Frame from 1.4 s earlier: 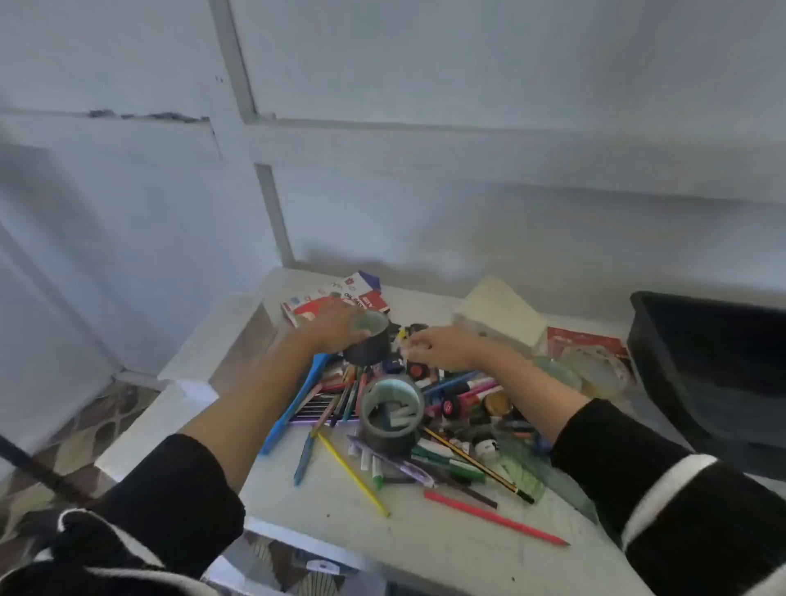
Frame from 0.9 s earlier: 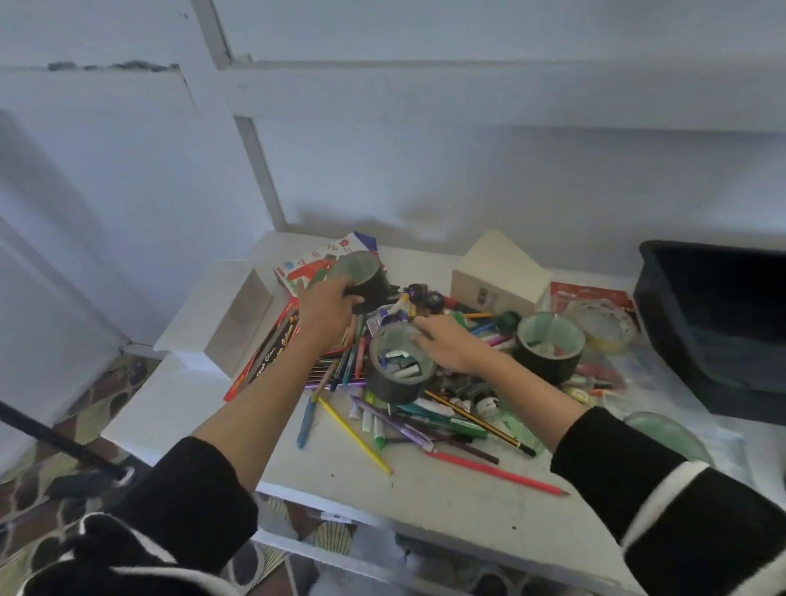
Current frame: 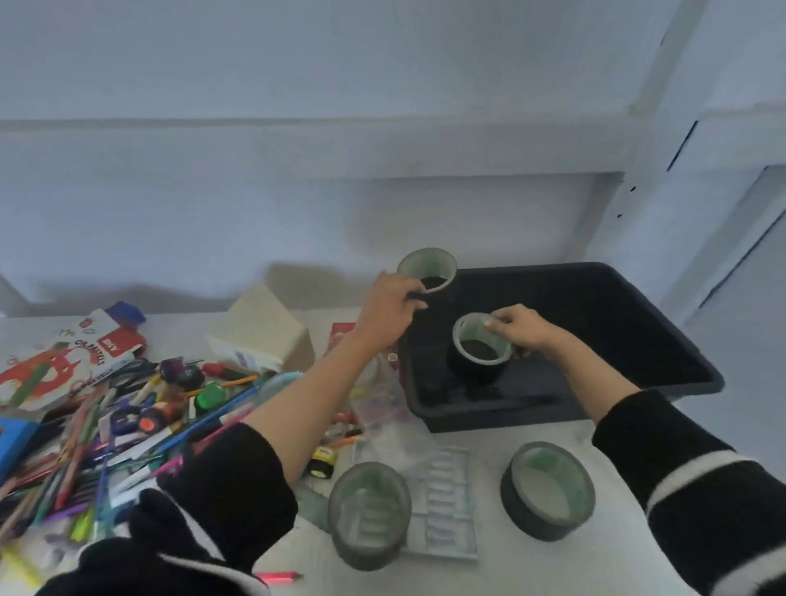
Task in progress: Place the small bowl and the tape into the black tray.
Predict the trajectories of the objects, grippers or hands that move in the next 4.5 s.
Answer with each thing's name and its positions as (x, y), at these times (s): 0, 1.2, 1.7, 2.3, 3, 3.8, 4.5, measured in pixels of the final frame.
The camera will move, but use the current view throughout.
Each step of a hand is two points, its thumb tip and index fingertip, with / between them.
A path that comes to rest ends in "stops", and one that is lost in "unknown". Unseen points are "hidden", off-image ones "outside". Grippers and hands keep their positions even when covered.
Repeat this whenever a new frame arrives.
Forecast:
black tape roll: (429, 275) (436, 312) stops
black tape roll: (480, 348) (444, 356) stops
black tape roll: (370, 514) (370, 514) (370, 514) (388, 511) (491, 321) (495, 306) (494, 306)
black tape roll: (548, 490) (548, 490) (548, 490) (543, 493) (569, 352) (507, 358) (508, 349)
left hand: (418, 302)/(419, 297) (424, 330)/(440, 322) (398, 482)/(392, 437) (413, 525)/(385, 439) (518, 328)/(478, 280) (515, 322)/(492, 284) (492, 311)/(485, 293)
right hand: (483, 320)/(483, 327) (487, 325)/(476, 322) (568, 449)/(556, 442) (535, 508)/(545, 507) (586, 354)/(594, 353) (526, 382)/(523, 369) (520, 371)/(514, 352)

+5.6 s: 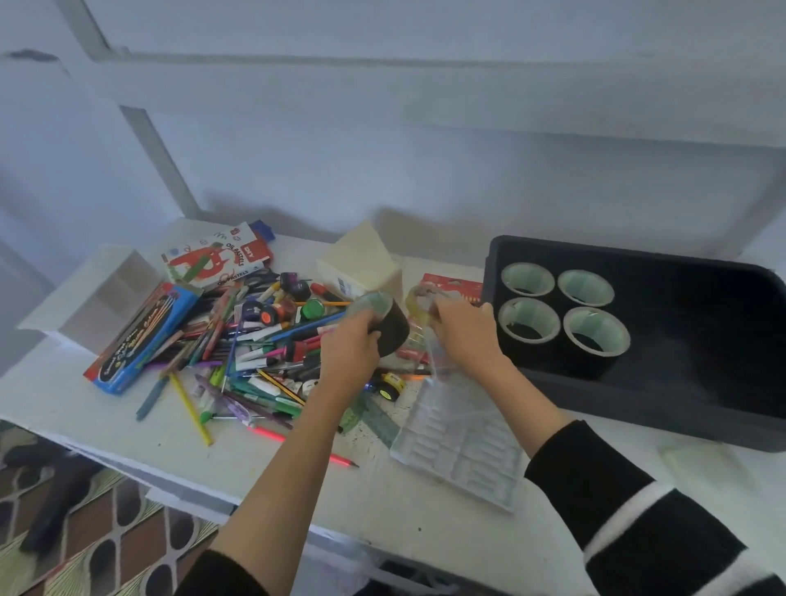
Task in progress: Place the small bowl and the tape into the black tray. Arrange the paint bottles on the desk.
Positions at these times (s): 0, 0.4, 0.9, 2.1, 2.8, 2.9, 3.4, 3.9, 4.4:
black tape roll: (379, 322) (444, 255) (661, 261) (642, 299) stops
thin yellowish tape roll: (425, 304) (542, 257) (678, 365) (655, 363) (645, 361) stops
clear plastic paint case: (447, 383) (447, 383) (447, 383) (447, 383) (433, 330) (431, 329) (361, 289) (338, 383) (246, 506)
left hand: (375, 330)/(380, 317) (431, 271)/(437, 254) (647, 280)/(657, 266) (603, 316)/(623, 308) (329, 360)/(348, 349) (311, 364)/(335, 354) (336, 357)/(346, 328) (323, 433)/(337, 360) (213, 536)/(235, 443)
right hand: (439, 316)/(432, 317) (542, 257)/(546, 254) (700, 378)/(700, 375) (673, 342)/(649, 336) (424, 341)/(435, 308) (431, 341)/(448, 307) (368, 298)/(402, 266) (423, 349)/(439, 332) (340, 477)/(350, 491)

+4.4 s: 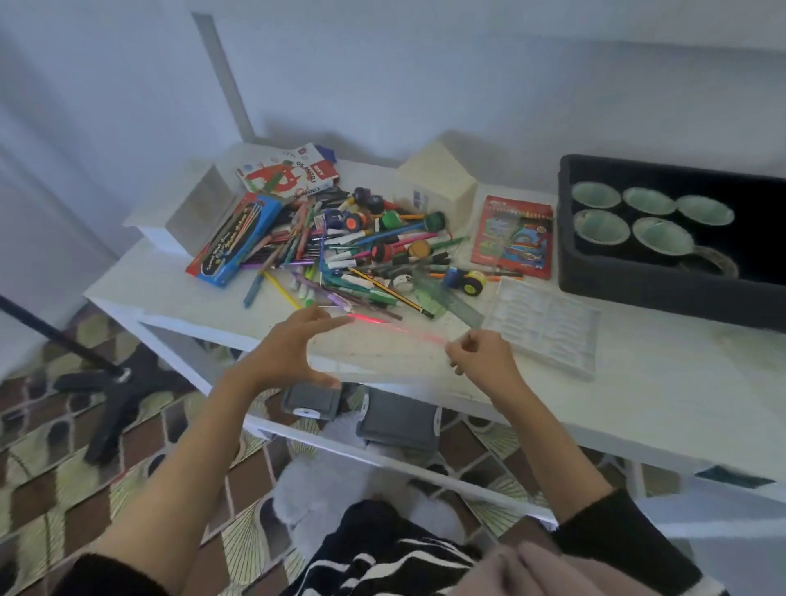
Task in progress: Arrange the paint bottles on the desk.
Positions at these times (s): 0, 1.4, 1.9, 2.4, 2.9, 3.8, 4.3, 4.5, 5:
clear plastic paint case: (383, 351) (343, 329) (345, 336) (347, 337) (347, 334) stops
yellow paint bottle: (473, 283) (435, 273) (291, 326) stops
blue paint bottle: (453, 278) (453, 278) (453, 278) (453, 278) (452, 276) (303, 308) (298, 308) stops
left hand: (345, 384)/(355, 314) (301, 340)/(297, 290) (300, 338)/(297, 298) (303, 343)/(297, 297) (298, 343)/(298, 296) stops
right hand: (448, 342)/(454, 356) (429, 277)/(446, 260) (289, 320)/(296, 317) (294, 320)/(298, 317) (449, 282)/(455, 262) (308, 317)/(285, 278) (315, 320)/(298, 296) (314, 318)/(294, 298) (358, 282)/(352, 271)

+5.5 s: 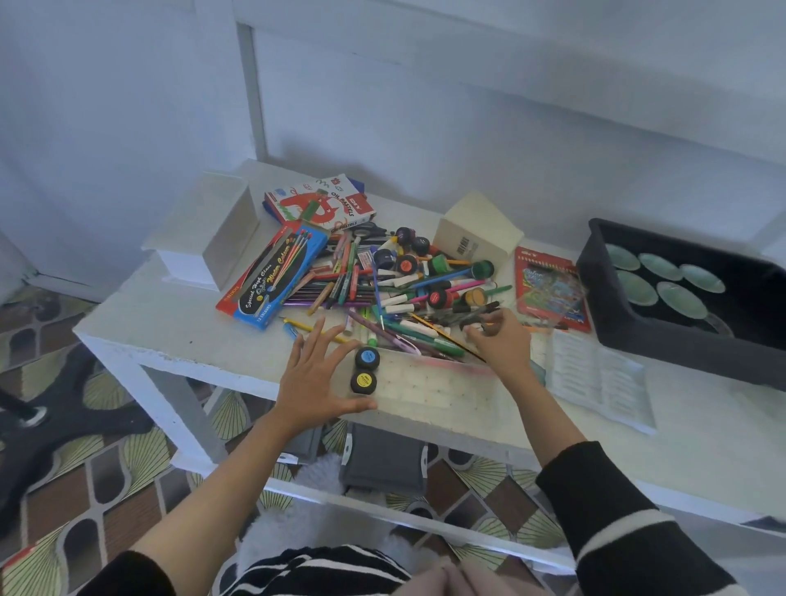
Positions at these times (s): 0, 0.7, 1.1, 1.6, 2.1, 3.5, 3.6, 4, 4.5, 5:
white paint bottle: (489, 324) (390, 378) (389, 385) stops
red paint bottle: (438, 299) (438, 299) (438, 299) (438, 299) (437, 290) (393, 362) stops
ochre paint bottle: (475, 299) (475, 299) (475, 299) hidden hidden (475, 297) (479, 297) (466, 318) (416, 383) (416, 387)
right hand: (465, 326)/(483, 320) (388, 390)/(390, 368) (390, 381)/(393, 368) (437, 311)/(443, 292) (432, 299)/(440, 282) (467, 294)/(484, 283) (470, 294)/(482, 283) (462, 317)/(470, 307) (413, 395)/(403, 379) (402, 395)/(406, 370)

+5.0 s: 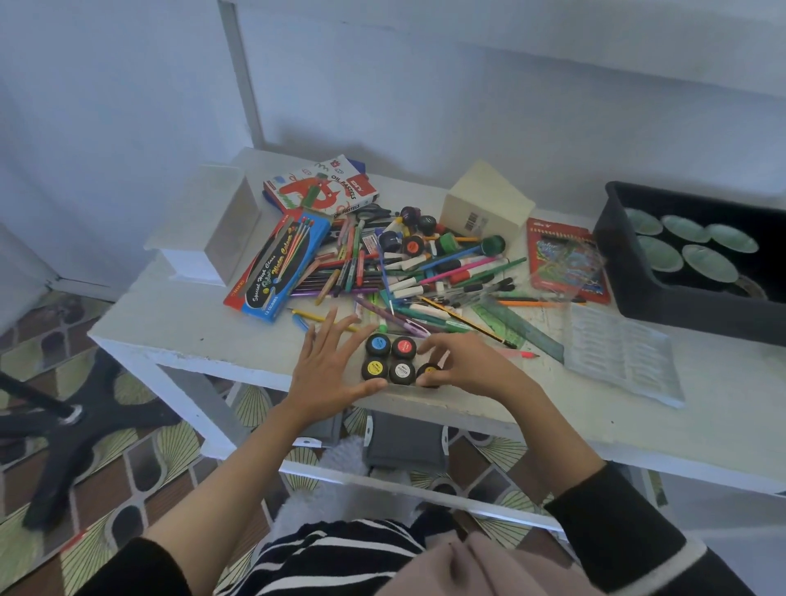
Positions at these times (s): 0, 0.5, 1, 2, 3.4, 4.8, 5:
dark green paint bottle: (493, 246) (499, 243) (498, 248) (434, 351) stops
light green paint bottle: (448, 242) (448, 242) (448, 242) (448, 242) (459, 284) (457, 378) (457, 378)
left hand: (385, 377)/(371, 321) (392, 372)/(379, 319) (403, 374)/(372, 322) (417, 378)/(376, 321) stops
right hand: (414, 381)/(418, 356) (501, 261)/(494, 248) (497, 246)/(496, 241) (445, 364)/(412, 338) (459, 303)/(446, 283) (407, 250)/(405, 238) (410, 253)/(408, 236)

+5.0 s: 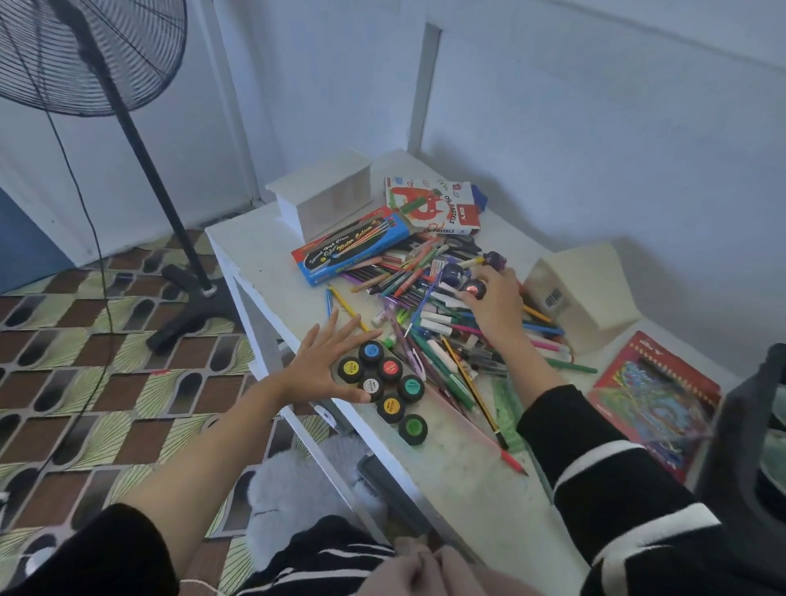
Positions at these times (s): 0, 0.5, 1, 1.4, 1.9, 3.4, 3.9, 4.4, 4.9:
orange paint bottle: (474, 289) (443, 361) (437, 405) stops
purple paint bottle: (452, 274) (452, 274) (452, 274) (452, 274) (452, 274) (451, 435) (442, 446) stops
right hand: (463, 292)/(472, 276) (446, 365)/(429, 351) (442, 420)/(421, 389) (436, 416)/(413, 385) (431, 347)/(437, 332) (446, 425)/(445, 414) (419, 436)/(441, 438) (498, 334)/(505, 331) (477, 286)/(479, 280)

